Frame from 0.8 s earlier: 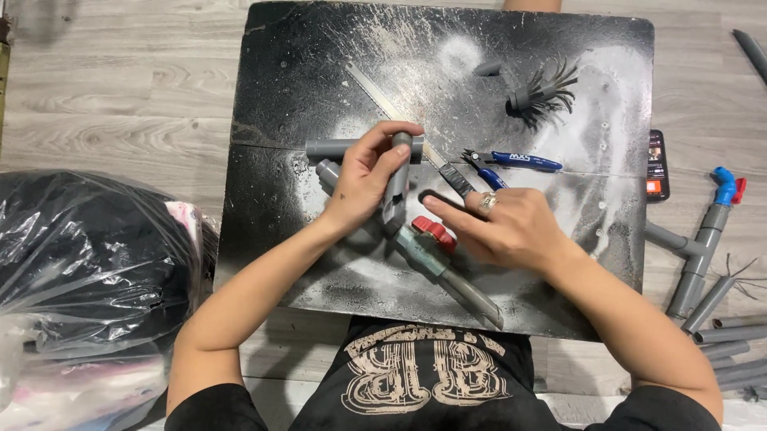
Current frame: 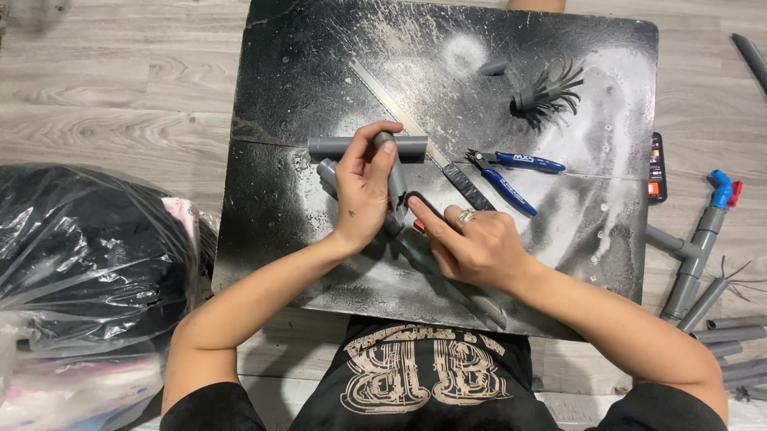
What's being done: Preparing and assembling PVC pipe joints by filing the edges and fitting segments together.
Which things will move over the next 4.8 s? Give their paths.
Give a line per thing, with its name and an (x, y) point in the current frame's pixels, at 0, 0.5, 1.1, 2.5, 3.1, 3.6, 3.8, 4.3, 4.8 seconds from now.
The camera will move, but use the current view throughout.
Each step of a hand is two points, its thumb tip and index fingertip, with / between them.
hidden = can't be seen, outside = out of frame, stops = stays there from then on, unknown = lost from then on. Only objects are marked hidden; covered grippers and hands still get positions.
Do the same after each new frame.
short grey PVC pipe with angled cut end: (393, 177) (401, 164) (407, 162) (407, 186) (408, 157) (411, 158) (405, 150) (409, 148) (410, 138)
flat black nail file: (429, 211) (452, 195) (460, 210) (461, 210) (472, 195) (470, 190) (501, 164) (507, 160) (512, 152)
left hand: (394, 142)/(404, 127) (383, 140)/(389, 119) (417, 152)/(419, 114) (439, 180)/(448, 158) (402, 139)/(406, 109) (404, 139)/(402, 116) (396, 131)/(392, 107) (395, 131)/(393, 100) (401, 132)/(393, 116)
right hand: (438, 227)/(407, 199) (456, 222)/(430, 180) (472, 207)/(471, 200) (471, 209)/(482, 217) (473, 197)/(481, 199) (472, 188)/(458, 175) (508, 165)/(496, 142) (502, 163)/(491, 135) (505, 166)/(505, 130)

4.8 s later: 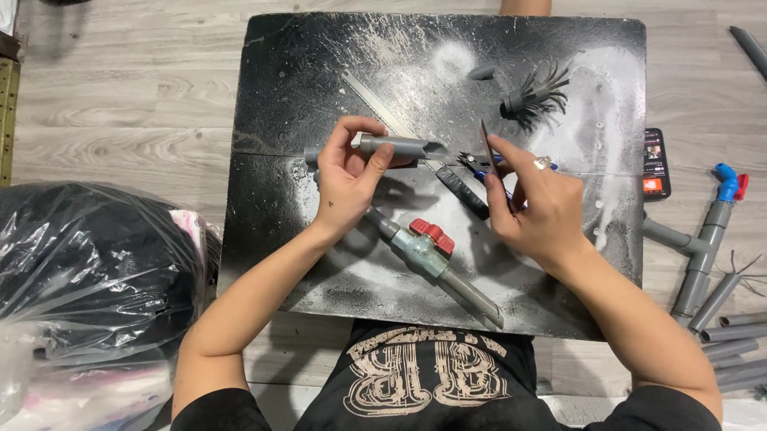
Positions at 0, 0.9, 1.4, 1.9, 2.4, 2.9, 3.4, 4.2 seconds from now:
short grey PVC pipe with angled cut end: (400, 147) (425, 170) (424, 175) (436, 177) (442, 191) (418, 153) (432, 173) (426, 159)
flat black nail file: (491, 156) (499, 164) (475, 207) stops
left hand: (392, 142)/(384, 127) (430, 184)/(417, 162) (417, 174)/(418, 165) (422, 179)/(436, 177) (439, 193)/(446, 183) (412, 155)/(414, 141) (424, 176)/(426, 166) (420, 172)/(419, 157)
right hand: (494, 171)/(491, 136) (477, 169)/(477, 125) (471, 174)/(474, 142) (485, 172)/(477, 176) (466, 192)/(459, 184) (532, 131)/(513, 136) (464, 185)/(465, 181) (498, 165)/(502, 156)

